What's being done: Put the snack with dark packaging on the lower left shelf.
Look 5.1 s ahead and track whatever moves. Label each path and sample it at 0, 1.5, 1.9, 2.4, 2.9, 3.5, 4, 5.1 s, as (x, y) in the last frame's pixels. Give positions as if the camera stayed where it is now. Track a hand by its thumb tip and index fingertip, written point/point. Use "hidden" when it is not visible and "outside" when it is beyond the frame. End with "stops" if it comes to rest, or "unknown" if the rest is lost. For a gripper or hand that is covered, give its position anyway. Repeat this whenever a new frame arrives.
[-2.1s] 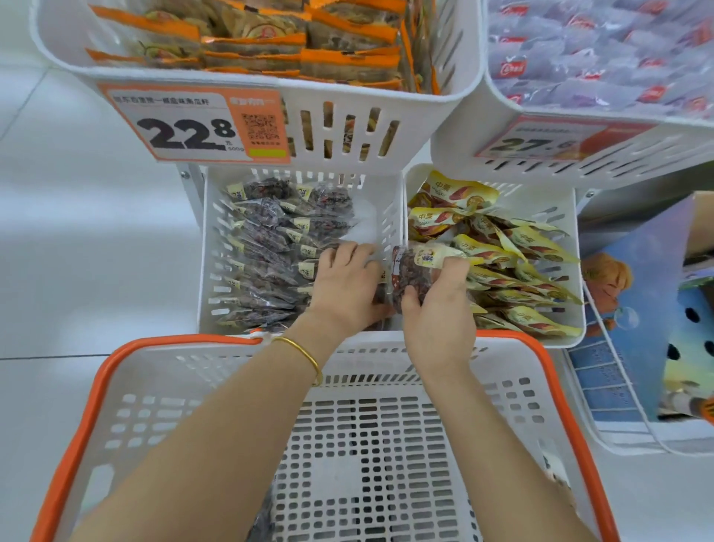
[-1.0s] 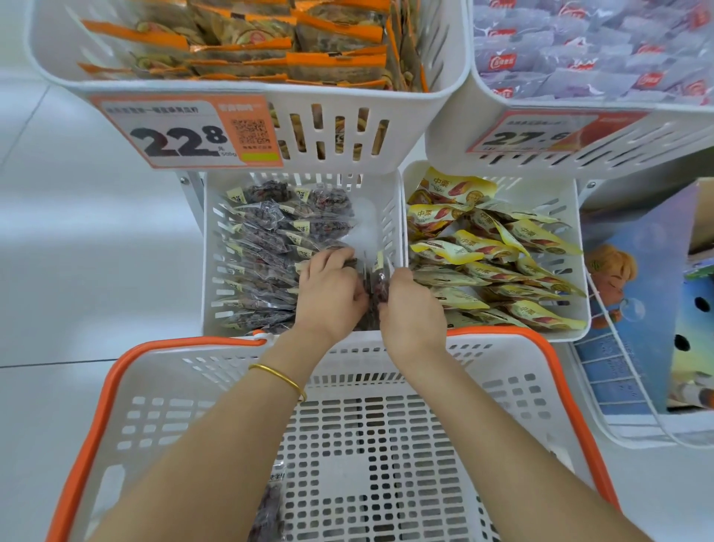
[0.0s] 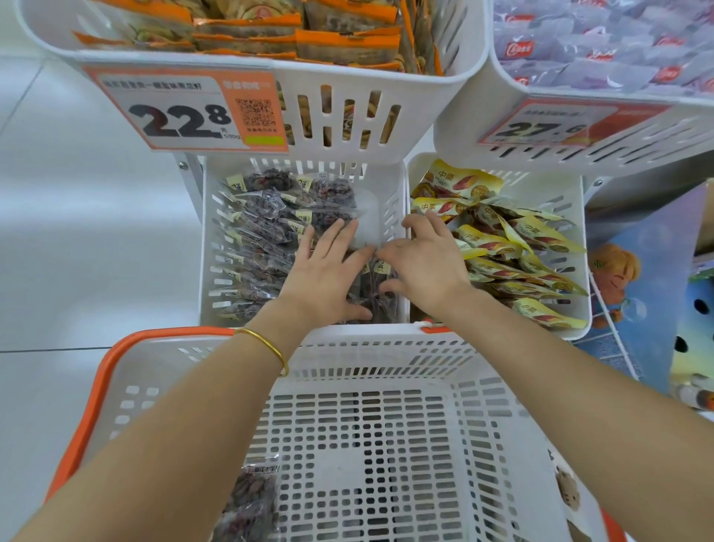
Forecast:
clear packet of dark snacks: (254, 486) (254, 486) (254, 486) (251, 494) (289, 473) (291, 494) (302, 456) (382, 439)
left hand: (372, 307)/(372, 240) (221, 474)/(236, 416) (187, 540)/(217, 494) outside/(229, 508) (264, 486)/(234, 508) (290, 522)/(278, 507) (328, 435)/(333, 455) outside/(372, 438)
right hand: (377, 283)/(380, 254) (347, 485)/(327, 457) outside (376, 489)/(378, 473) (422, 457)/(397, 445) outside/(443, 530) (424, 531)/(413, 493) (390, 504)/(413, 503)

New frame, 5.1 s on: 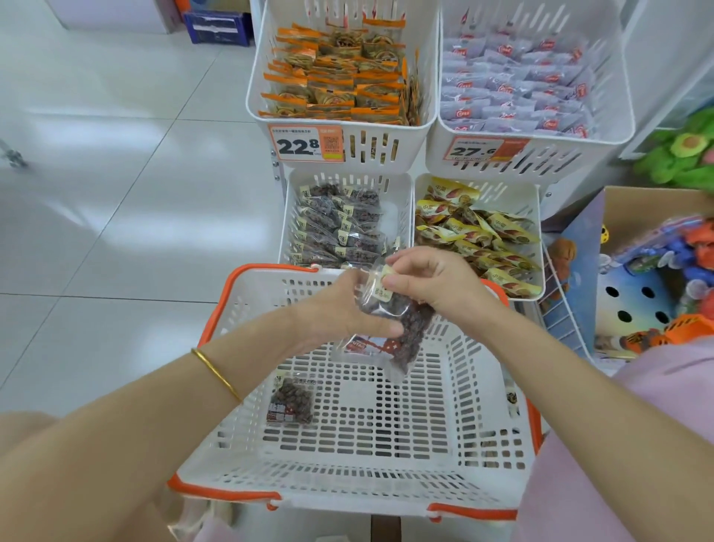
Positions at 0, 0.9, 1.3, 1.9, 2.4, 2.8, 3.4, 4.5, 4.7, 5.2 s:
clear packet of dark snacks: (393, 335) (405, 204) (402, 198) (393, 205) (389, 205) (386, 205) (392, 209) (387, 215) (382, 215) (383, 225)
left hand: (400, 325)/(376, 287) (371, 230)/(376, 206) (367, 230)/(364, 199) (362, 229)/(358, 198) (373, 215)/(367, 184) (366, 213)/(360, 184) (353, 209)/(353, 204) (361, 218)/(364, 199) (348, 219)/(352, 200) (241, 355)/(261, 335)
right hand: (379, 283)/(388, 283) (397, 212)/(420, 200) (392, 203)/(422, 195) (385, 212)/(414, 202) (384, 213)/(411, 203) (379, 214)/(417, 185) (397, 219)/(411, 207) (359, 232)/(381, 219) (366, 219)/(380, 215) (299, 403)/(310, 365)

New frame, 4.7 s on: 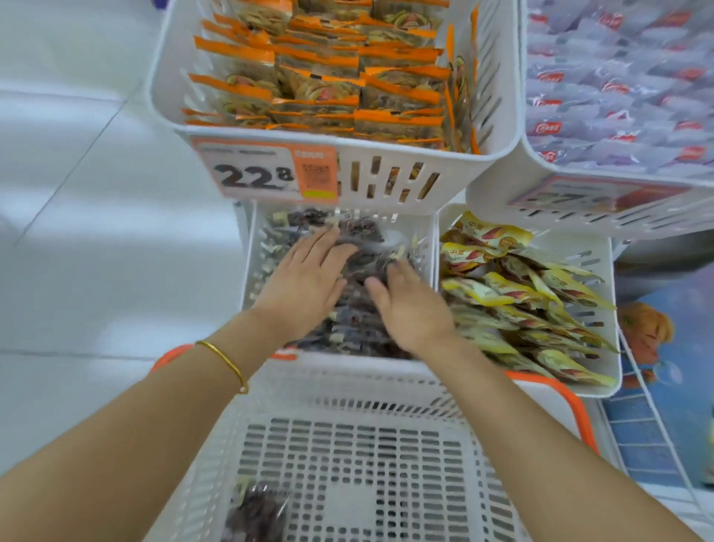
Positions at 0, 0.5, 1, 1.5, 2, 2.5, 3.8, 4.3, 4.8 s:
clear packet of dark snacks: (258, 512) (258, 512) (270, 503) (370, 370) (380, 328) (411, 255) hidden (385, 231) (385, 231)
white shopping basket with orange handles: (353, 469) (353, 469) (353, 469) (353, 469) (353, 469) (353, 469) (353, 469) (353, 469) outside
left hand: (341, 276)/(348, 245) (156, 521)/(195, 480) (239, 472)/(249, 421) (359, 371)/(362, 350) (377, 316)/(365, 297) (354, 244)/(347, 210) (335, 253)/(324, 209) (329, 287)/(318, 245) (345, 402)/(339, 340)
right hand: (368, 278)/(387, 263) outside/(280, 477) (271, 516)/(283, 504) (416, 354)/(396, 351) (413, 325)/(410, 309) (433, 270)/(428, 239) (360, 250)/(380, 220) (347, 299)/(362, 258) (423, 408)/(451, 357)

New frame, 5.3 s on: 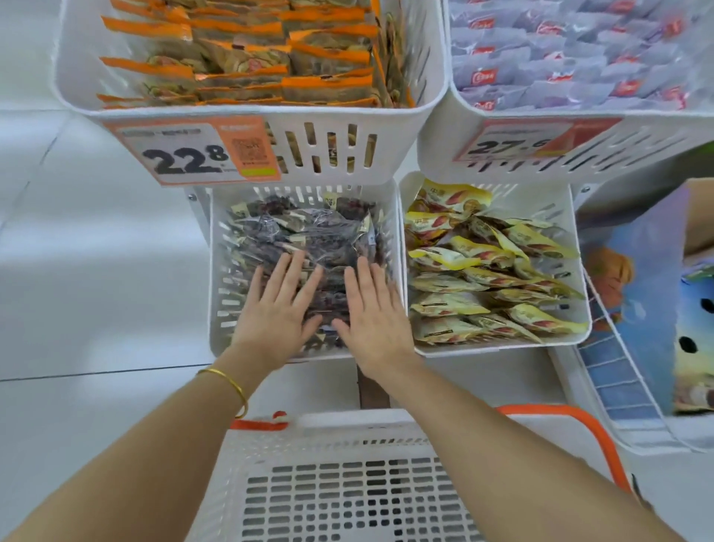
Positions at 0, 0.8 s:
left hand: (324, 312)/(316, 261) (463, 276)/(460, 220)
right hand: (336, 317)/(352, 264) (516, 276)/(542, 234)

